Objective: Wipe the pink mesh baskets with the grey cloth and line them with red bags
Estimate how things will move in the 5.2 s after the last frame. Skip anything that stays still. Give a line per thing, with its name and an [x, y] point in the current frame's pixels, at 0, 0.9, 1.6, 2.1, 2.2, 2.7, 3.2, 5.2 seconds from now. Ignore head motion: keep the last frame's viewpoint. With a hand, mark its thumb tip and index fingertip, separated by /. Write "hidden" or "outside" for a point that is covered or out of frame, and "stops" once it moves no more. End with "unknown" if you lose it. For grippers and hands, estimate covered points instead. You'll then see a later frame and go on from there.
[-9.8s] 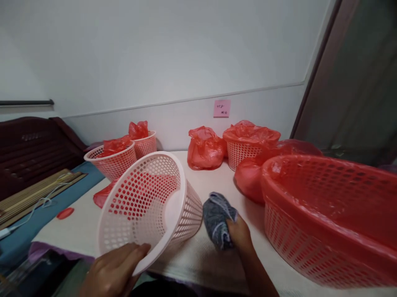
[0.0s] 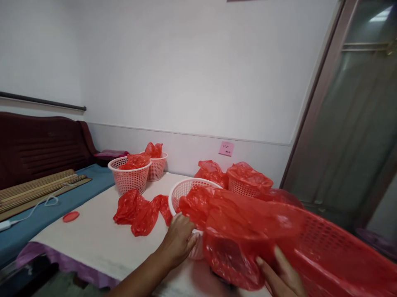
pink mesh basket: [185, 206] [180, 220] [163, 223] [156, 231] [159, 234] [173, 228] [176, 218] [205, 225]
red plastic bag: [236, 231] [209, 219] [198, 225] [192, 230] [198, 234] [212, 240] [213, 243] [200, 229]
left hand: [198, 232]/[201, 232] [196, 267]/[198, 255] [185, 278]/[182, 268] [176, 289]/[175, 279] [182, 293]/[182, 281] [182, 288]/[185, 279] [213, 238]/[215, 222] [185, 192]/[181, 196]
right hand: [258, 259]/[257, 247] [236, 231]/[235, 216] [226, 233]/[228, 217] [222, 243]/[223, 223] [228, 247]/[229, 226] [234, 265]/[230, 246] [230, 271]/[222, 253] unknown

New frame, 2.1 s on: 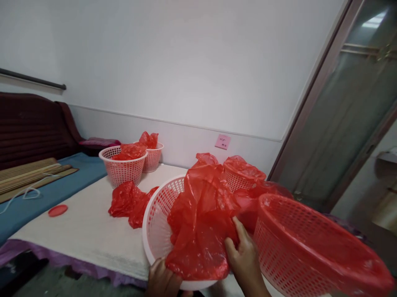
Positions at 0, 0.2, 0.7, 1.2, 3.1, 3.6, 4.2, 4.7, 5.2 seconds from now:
pink mesh basket: [163, 227] [166, 229] [182, 224] [185, 214] [222, 222] [210, 231] [225, 232] [225, 232] [215, 227]
red plastic bag: [200, 224] [206, 228] [220, 233] [223, 236] [207, 223] [200, 220] [201, 212] [200, 222] [197, 224]
left hand: [187, 283]/[185, 273] [194, 286]/[191, 273] [197, 283]/[200, 274] [223, 232]/[223, 216] [192, 187]/[188, 190] [174, 182]/[169, 192] [171, 189]/[165, 198] [162, 211]/[158, 219] [156, 224]/[154, 227]
right hand: [231, 236]/[230, 217] [236, 239]/[235, 219] [243, 256]/[237, 238] [239, 262]/[230, 245] unknown

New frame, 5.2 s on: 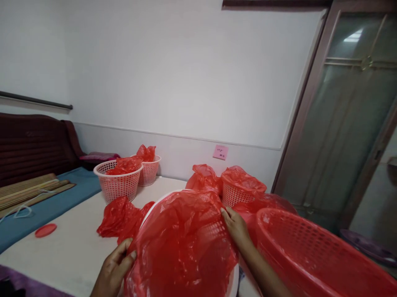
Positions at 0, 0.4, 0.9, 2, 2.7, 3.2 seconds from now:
pink mesh basket: [186, 252] [182, 253] [187, 245] [186, 246] [188, 242] [186, 240]
left hand: [136, 246]/[134, 250] [152, 190]/[153, 194] [182, 205]/[177, 202] [179, 197]/[173, 201] [174, 190]/[167, 197] [181, 187]/[171, 195]
right hand: [222, 207]/[220, 216] [219, 211]/[217, 217] [220, 215]/[219, 222] [221, 217]/[221, 226] [223, 215]/[221, 225] [221, 214]/[220, 223]

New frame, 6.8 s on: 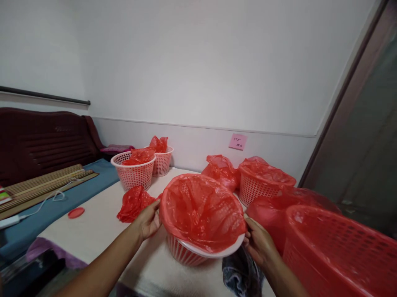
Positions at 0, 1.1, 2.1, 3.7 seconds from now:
red plastic bag: [202, 213] [196, 201] [196, 205] [196, 205]
left hand: [166, 196]/[170, 197] [158, 194]/[160, 195] [158, 218]/[161, 219] [151, 223]/[151, 221]
right hand: [241, 213]/[245, 223] [232, 215]/[235, 221] [234, 226]/[236, 227] [238, 231]/[240, 231]

